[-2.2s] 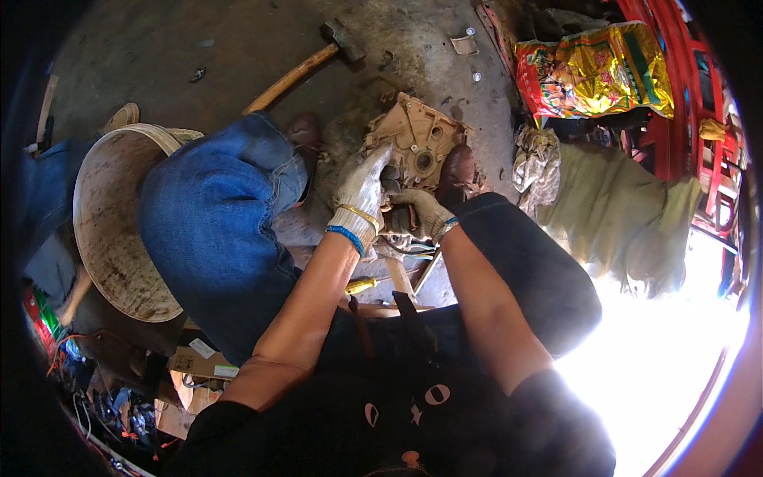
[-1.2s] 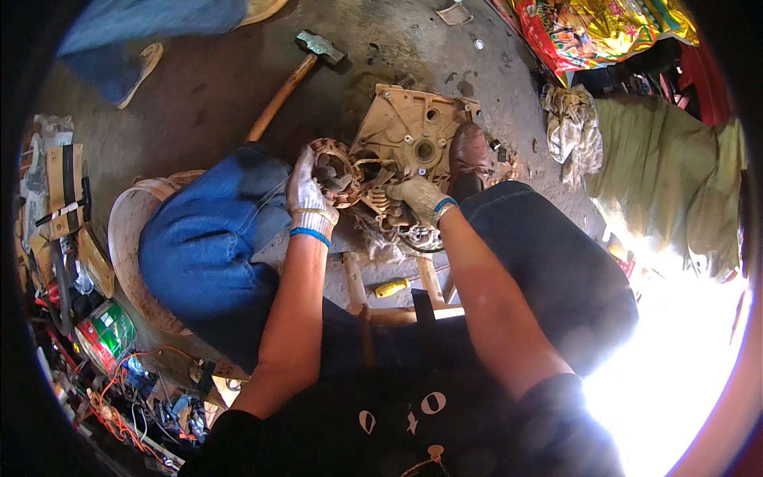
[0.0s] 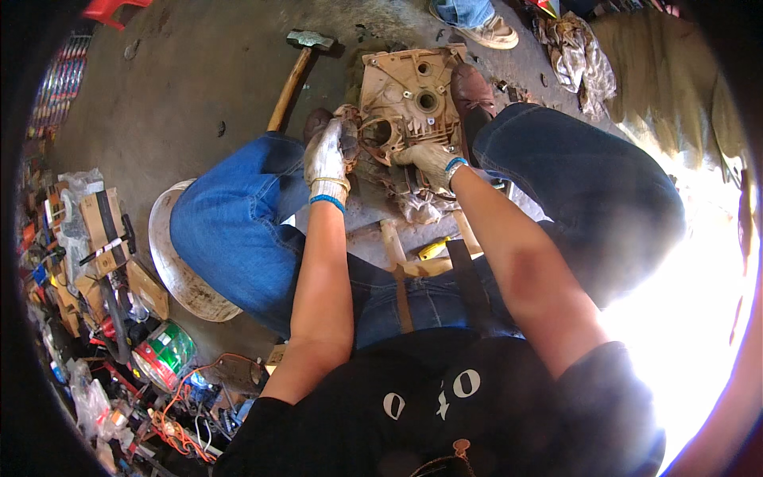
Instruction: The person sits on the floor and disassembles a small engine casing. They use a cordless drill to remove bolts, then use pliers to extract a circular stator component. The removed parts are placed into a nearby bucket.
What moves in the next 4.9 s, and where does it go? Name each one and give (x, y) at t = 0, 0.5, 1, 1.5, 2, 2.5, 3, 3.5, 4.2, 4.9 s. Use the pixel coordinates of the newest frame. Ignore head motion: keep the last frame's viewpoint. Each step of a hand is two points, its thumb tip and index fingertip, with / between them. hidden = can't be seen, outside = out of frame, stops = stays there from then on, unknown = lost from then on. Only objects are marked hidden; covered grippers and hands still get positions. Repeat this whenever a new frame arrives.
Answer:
rusty engine casing: (410, 105) (410, 105) (410, 105) (417, 112) (418, 109) (457, 103) (515, 133) (517, 137) (515, 148) (522, 135)
circular stator: (346, 137) (348, 135) (380, 144) hidden hidden hidden hidden hidden hidden hidden
pliers with orange and black handles: (389, 155) (381, 149) (402, 154) (435, 157) (473, 162) (514, 168) hidden hidden (532, 191) (492, 189)
left hand: (335, 120)/(340, 123) (334, 120)/(339, 120) (388, 156)/(377, 139) (389, 149)/(384, 149) (379, 132)/(369, 134) (439, 148)/(434, 142) (471, 168)/(479, 158) (461, 171)/(463, 158) (458, 171)/(463, 165) (481, 170)/(485, 161)
right hand: (394, 161)/(399, 167) (383, 155)/(384, 166) (403, 167)/(397, 168) (436, 162)/(439, 162) (446, 170)/(449, 169) (495, 136)/(496, 138) (530, 157)/(540, 160) (534, 168)/(544, 162) (517, 214)/(518, 198) (478, 208)/(470, 207)

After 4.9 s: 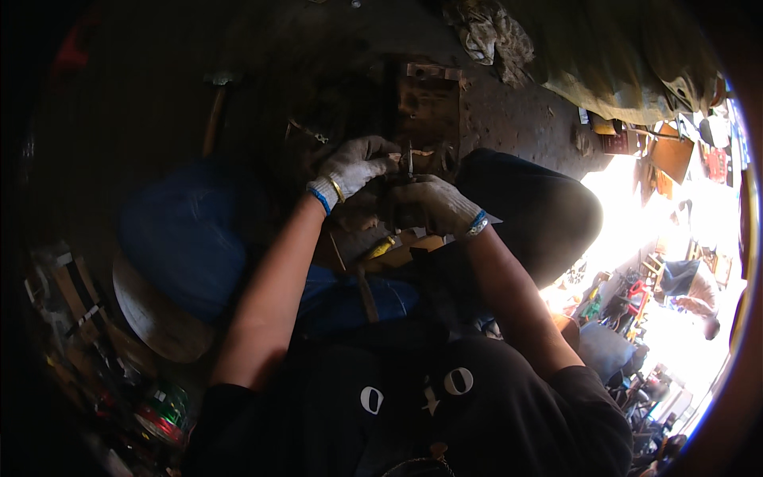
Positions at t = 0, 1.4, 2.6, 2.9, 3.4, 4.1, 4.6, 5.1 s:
pliers with orange and black handles: (409, 179) (411, 196) (414, 193) (402, 177) (401, 167) (398, 173) (416, 187) (405, 188)
left hand: (394, 163)/(398, 154) (380, 165)/(371, 162) (390, 168)/(381, 153) (389, 147)/(382, 162) (390, 157)/(378, 149) (374, 153)/(379, 173) (380, 161)/(387, 143) (384, 155)/(379, 157)
right hand: (397, 201)/(392, 202) (392, 207)/(388, 208) (399, 214)/(388, 204) (391, 204)/(387, 189) (389, 189)/(392, 181) (395, 194)/(404, 170) (398, 201)/(393, 201) (392, 206)/(385, 201)

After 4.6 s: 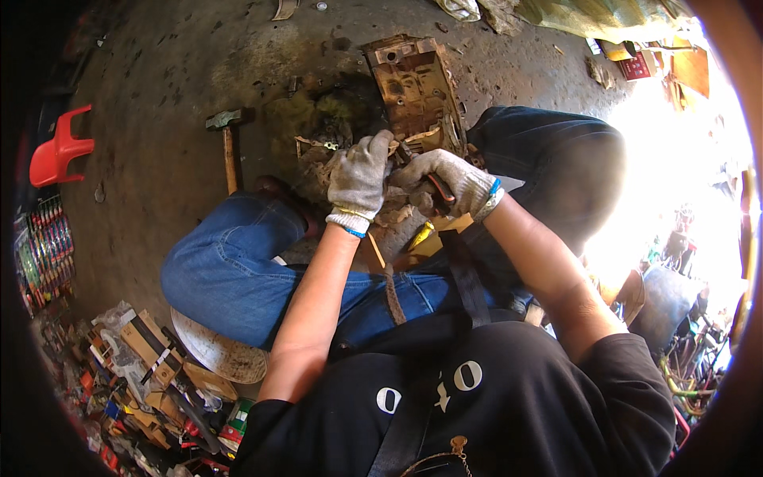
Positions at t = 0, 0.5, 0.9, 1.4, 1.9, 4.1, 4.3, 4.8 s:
pliers with orange and black handles: (426, 174) (419, 175) (409, 160) (425, 182) (405, 163) (408, 163) (405, 163) (420, 185)
left hand: (387, 156)/(387, 136) (390, 148)/(387, 151) (384, 142)/(394, 154) (390, 152)/(382, 149) (381, 140)/(380, 144) (382, 144)/(391, 150) (392, 161)/(388, 158) (403, 164)/(387, 167)
right hand: (411, 193)/(407, 194) (409, 198)/(403, 194) (406, 184)/(411, 168) (408, 192)/(395, 188) (402, 187)/(401, 182) (405, 187)/(408, 188) (405, 192)/(409, 193) (409, 199)/(407, 205)

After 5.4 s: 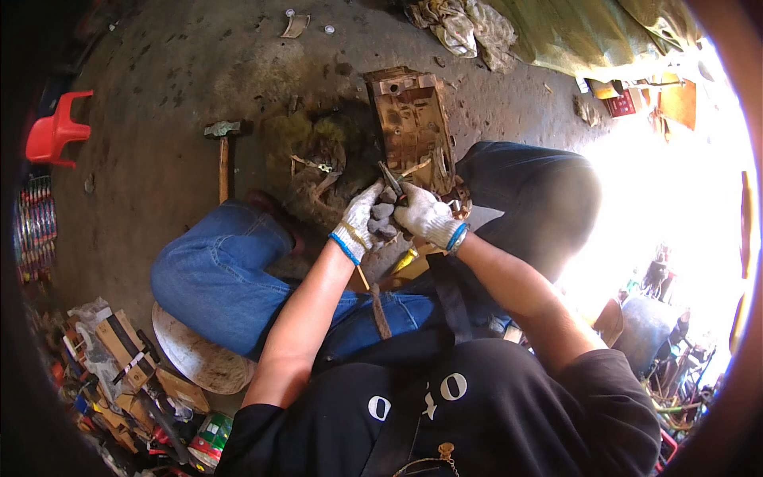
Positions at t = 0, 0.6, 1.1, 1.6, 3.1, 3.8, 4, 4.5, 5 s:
pliers with orange and black handles: (397, 191) (399, 194) (402, 191) (421, 206) (423, 177) (449, 167) (430, 184) (402, 199) (408, 203)
left hand: (379, 180)/(389, 193) (386, 184)/(380, 176) (385, 182)/(380, 173) (383, 173)/(381, 166) (383, 164)/(387, 154) (386, 173)/(397, 165) (384, 167)/(398, 154) (378, 172)/(388, 156) (373, 165)/(384, 154)
right hand: (398, 209)/(395, 196) (389, 213)/(392, 209) (400, 221)/(392, 219) (425, 233)/(422, 228) (447, 177)/(426, 220) (453, 156)/(478, 203) (432, 157)/(442, 202) (395, 203)/(396, 211) (415, 180)/(385, 194)

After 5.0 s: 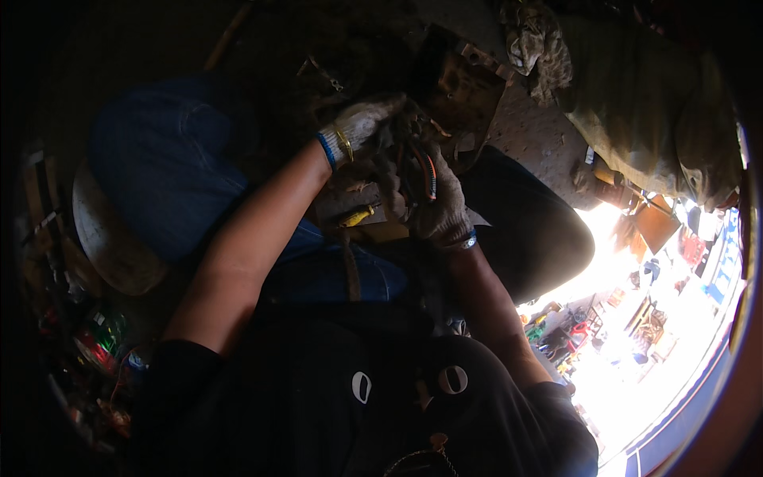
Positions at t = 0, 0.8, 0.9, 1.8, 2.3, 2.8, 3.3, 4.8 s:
pliers with orange and black handles: (422, 167) (405, 157) (401, 160) (412, 166) (410, 158) (402, 152) (408, 152) (407, 172)
left hand: (395, 110)/(408, 106) (377, 122)/(396, 102) (379, 133)/(392, 108) (378, 109)/(389, 110) (396, 118)/(396, 110) (393, 138)/(391, 126) (386, 137)/(390, 138) (421, 143)/(408, 151)
right hand: (445, 150)/(402, 145) (398, 163)/(399, 154) (394, 165)/(398, 154) (395, 190)/(406, 165) (393, 177)/(409, 162) (390, 166)/(411, 155) (396, 175)/(401, 156) (405, 170)/(401, 176)

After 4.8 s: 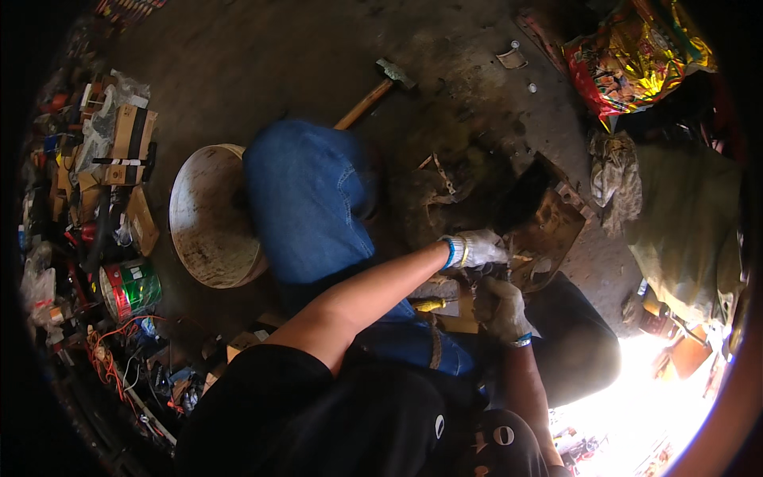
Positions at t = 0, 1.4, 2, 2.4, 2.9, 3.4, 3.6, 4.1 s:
rusty engine casing: (539, 229) (539, 229) (540, 235) (531, 220) (501, 190) (448, 183) (448, 182) (446, 174)
pliers with orange and black handles: (491, 280) hidden (586, 280) (552, 255) (494, 213) (441, 273) (439, 254) (437, 242)
left hand: (508, 259)/(495, 262) (443, 180)/(427, 169) (488, 241)/(489, 216) (496, 235)/(483, 206) (469, 186)/(458, 170) (407, 180)/(393, 174) (412, 183)/(397, 174) (418, 220)/(407, 206)
right hand: (491, 278)/(485, 282) (476, 277)/(462, 271) (564, 271)/(569, 264) (531, 260)/(534, 253) (470, 252)/(473, 226) (447, 271)/(440, 268) (436, 244)/(430, 246) (432, 236)/(425, 230)

